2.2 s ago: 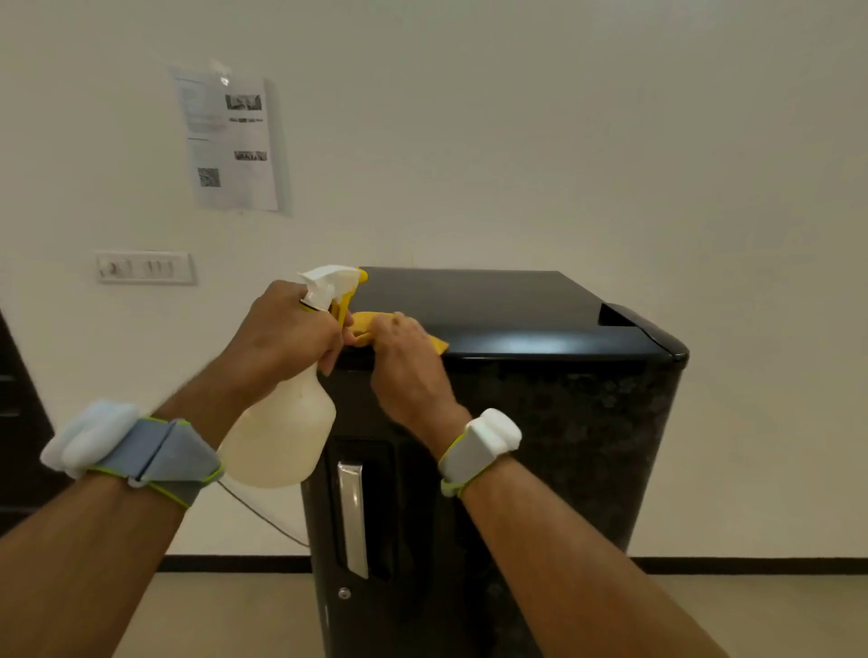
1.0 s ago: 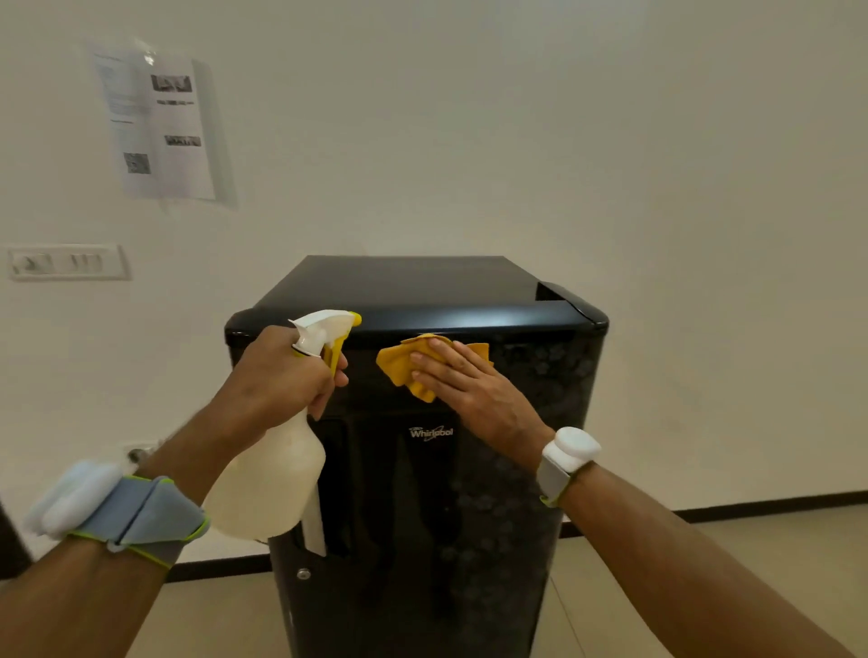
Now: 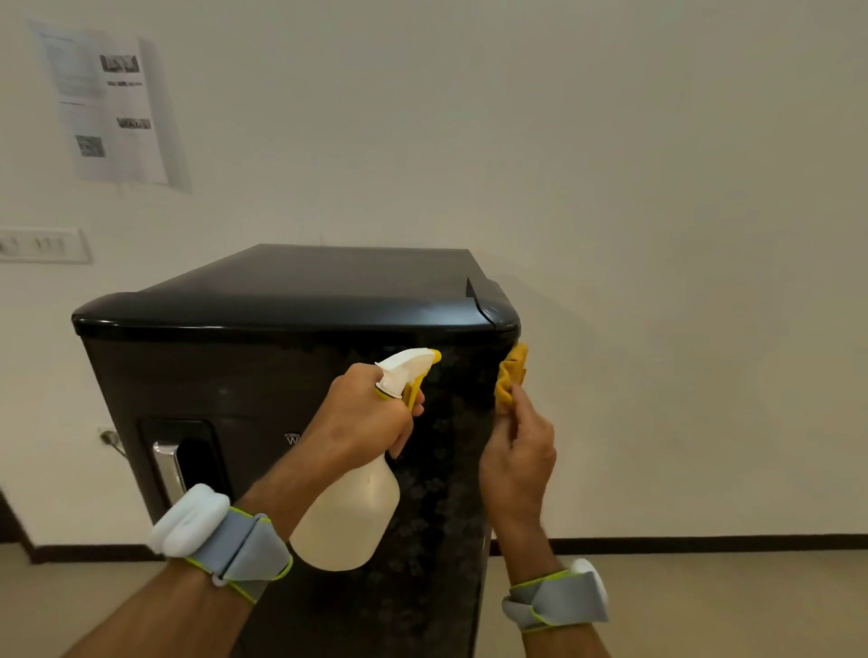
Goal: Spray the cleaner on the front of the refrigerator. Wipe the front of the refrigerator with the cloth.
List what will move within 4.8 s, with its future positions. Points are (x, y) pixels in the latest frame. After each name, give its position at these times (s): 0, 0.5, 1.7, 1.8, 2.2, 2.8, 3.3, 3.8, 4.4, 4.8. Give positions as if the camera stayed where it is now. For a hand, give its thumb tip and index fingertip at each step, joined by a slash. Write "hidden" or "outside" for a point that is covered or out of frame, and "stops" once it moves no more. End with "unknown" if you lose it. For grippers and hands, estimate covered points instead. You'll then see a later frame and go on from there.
white spray bottle with yellow nozzle: (354, 487) (376, 502) (282, 559) (271, 562) (207, 591) (133, 644) (209, 647) (304, 624) (333, 611) (357, 551)
yellow cloth: (511, 376) (509, 447) (453, 385) (436, 390) (354, 411) (302, 455) (366, 476) (436, 495) (477, 442) (451, 411)
left hand: (392, 440)/(416, 417) (409, 437)/(430, 425) (293, 472)/(306, 466) (285, 470)/(297, 463) (221, 487)/(222, 476) (147, 521)/(150, 518) (250, 555)/(260, 524) (336, 552)/(355, 532) (355, 550)/(374, 516) (372, 497)/(386, 456)
right hand: (504, 406)/(513, 375) (527, 429)/(529, 413) (443, 374)/(453, 373) (429, 378)/(439, 378) (347, 398)/(356, 393) (313, 424)/(321, 424) (380, 449)/(387, 450) (445, 473)/(453, 467) (465, 436)/(476, 431) (420, 453)/(417, 426)

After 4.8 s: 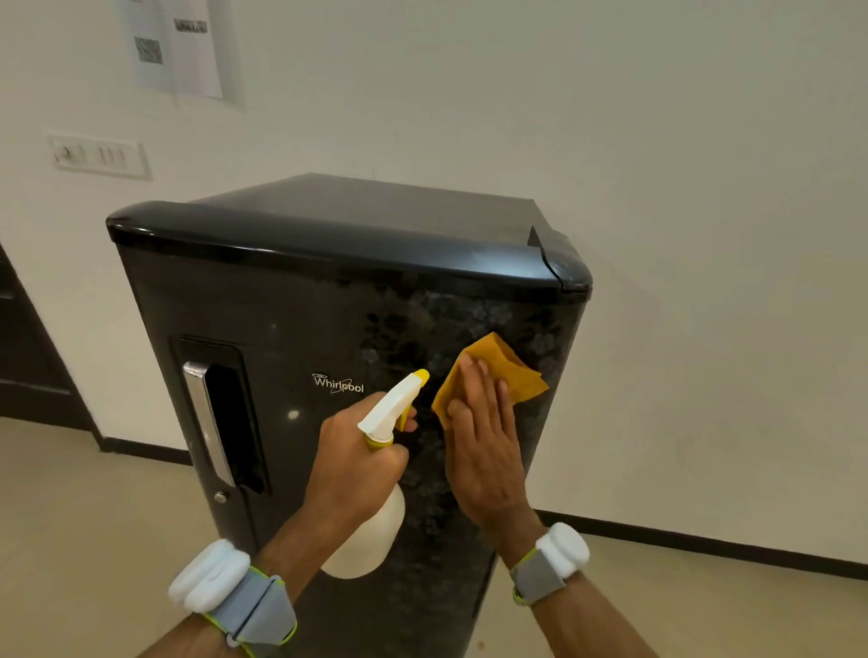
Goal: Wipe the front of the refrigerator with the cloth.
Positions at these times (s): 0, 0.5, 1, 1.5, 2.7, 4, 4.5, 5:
white spray bottle with yellow nozzle: (370, 513) (368, 482) (325, 483) (289, 482) (92, 442) (29, 450) (10, 461) (62, 451)
yellow cloth: (491, 379) (469, 364) (481, 351) (450, 334) (246, 336) (161, 353) (146, 333) (161, 335)
left hand: (392, 459)/(413, 418) (383, 430)/(400, 392) (343, 426)/(359, 385) (308, 420)/(320, 379) (129, 376)/(128, 348) (64, 388)/(70, 362) (51, 394)/(51, 358) (102, 393)/(98, 370)
right hand: (450, 419)/(450, 390) (444, 400)/(436, 358) (446, 400)/(446, 377) (406, 369)/(405, 350) (252, 371)/(225, 336) (169, 403)/(165, 383) (147, 383)/(149, 356) (170, 388)/(131, 349)

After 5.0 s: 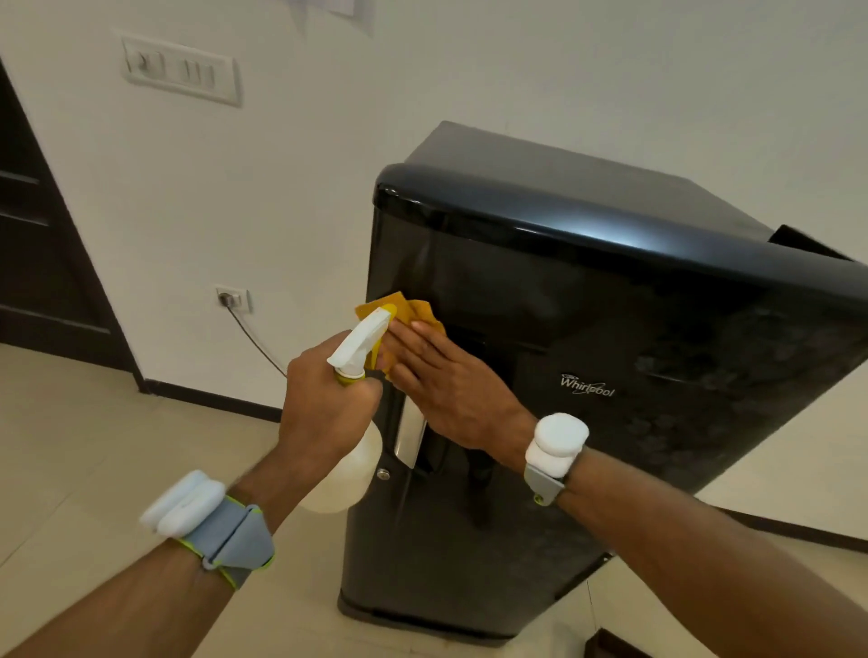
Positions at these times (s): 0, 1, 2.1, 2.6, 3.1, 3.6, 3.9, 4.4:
white spray bottle with yellow nozzle: (347, 449) (507, 486) (674, 538) (703, 521) (717, 508) (698, 516) (695, 520) (696, 526)
yellow cloth: (404, 319) (485, 348) (638, 381) (804, 349) (771, 415) (769, 452) (779, 422) (756, 428)
left hand: (368, 384)/(371, 361) (523, 414)/(514, 381) (671, 472)/(689, 458) (695, 455)/(729, 410) (721, 444)/(747, 400) (700, 455)/(722, 418) (695, 460)/(715, 427) (696, 468)/(716, 429)
right hand: (409, 377)/(380, 334) (505, 400)/(478, 361) (643, 428)/(631, 395) (762, 366)/(744, 370) (768, 400)/(760, 404) (795, 459)/(782, 443) (766, 435)/(775, 414) (749, 424)/(783, 411)

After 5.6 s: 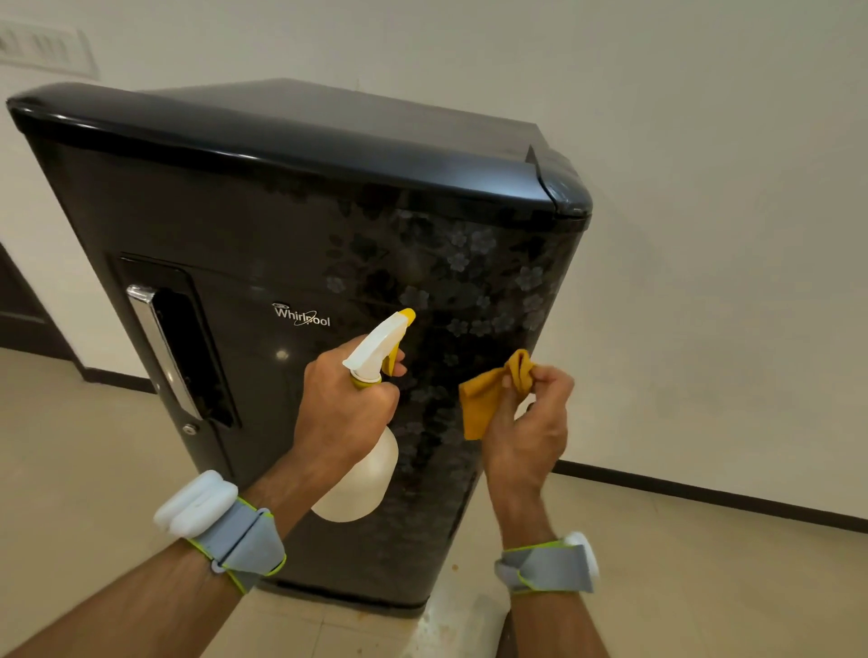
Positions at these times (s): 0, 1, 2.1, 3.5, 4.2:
white spray bottle with yellow nozzle: (362, 457) (239, 482) (83, 463) outside outside
yellow cloth: (494, 391) (338, 293) (257, 364) (150, 272) (125, 307)
left hand: (384, 398)/(403, 359) (260, 402)/(255, 356) (128, 398)/(139, 358) (20, 371)/(23, 339) (29, 354)/(32, 327)
right hand: (514, 374)/(531, 372) (342, 324)/(335, 296) (244, 389)/(233, 374) (153, 310)/(154, 272) (126, 347)/(116, 326)

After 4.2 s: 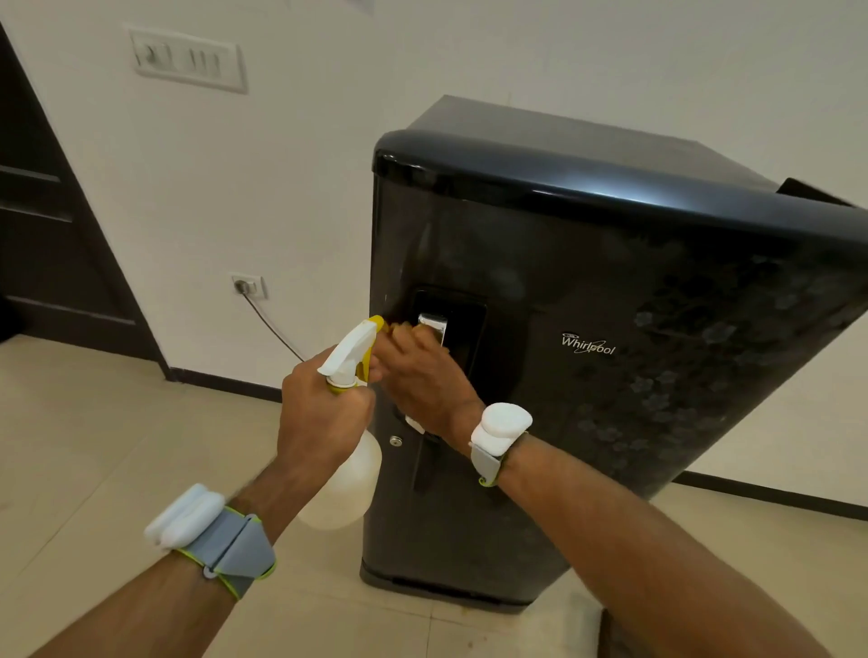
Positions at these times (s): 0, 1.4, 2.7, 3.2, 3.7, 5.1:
white spray bottle with yellow nozzle: (346, 463) (419, 477) (556, 493) (564, 518) (503, 488) (526, 464)
yellow cloth: (388, 332) (504, 390) (636, 320) (603, 348) (579, 338) (639, 362)
left hand: (368, 385)/(359, 359) (449, 414)/(452, 379) (588, 444)/(592, 414) (577, 444)/(585, 439) (514, 425)/(529, 407) (560, 409)/(577, 398)
right hand: (391, 371)/(380, 351) (500, 411)/(500, 405) (627, 354)/(631, 324) (623, 377)/(610, 344) (576, 362)/(569, 335) (616, 384)/(622, 364)

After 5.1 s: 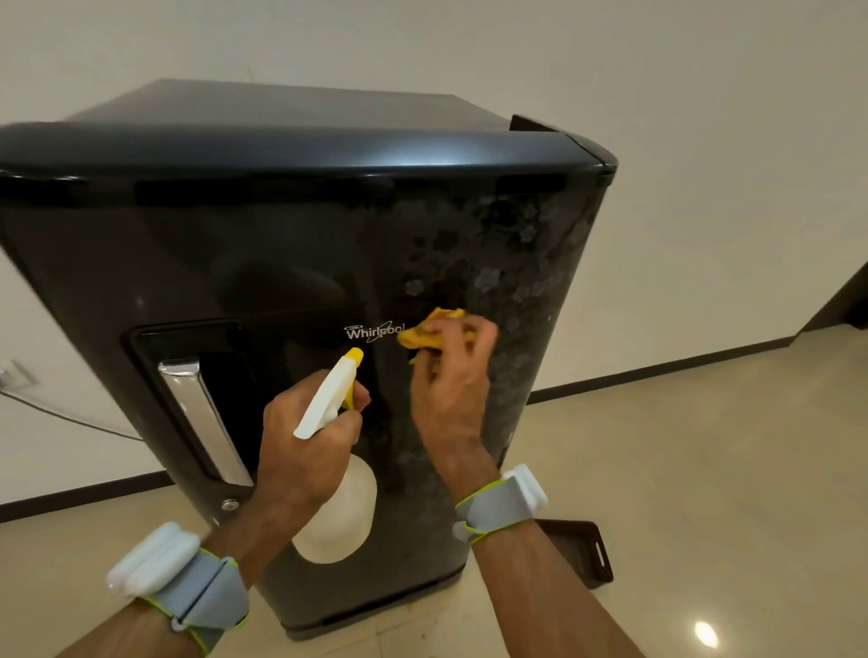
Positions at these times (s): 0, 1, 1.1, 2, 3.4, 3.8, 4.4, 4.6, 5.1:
white spray bottle with yellow nozzle: (336, 491) (506, 453) (514, 453) (481, 532) (499, 496) (505, 490) (499, 486) (494, 492) (468, 511)
yellow cloth: (435, 330) (521, 322) (534, 349) (507, 375) (532, 348) (529, 336) (512, 415) (515, 394) (521, 376)
left hand: (359, 414)/(374, 394) (509, 386)/(518, 370) (515, 385)/(523, 369) (487, 453)/(494, 448) (505, 415)/(517, 416) (508, 412)/(519, 412) (506, 410)/(514, 406) (503, 413)/(510, 410) (475, 430)/(483, 428)
right hand: (423, 359)/(420, 337) (515, 344)/(514, 336) (525, 352)/(525, 351) (516, 378)/(515, 369) (543, 350)/(545, 339) (550, 344)/(547, 336) (532, 392)/(515, 391) (530, 383)/(524, 383) (528, 363)/(539, 363)

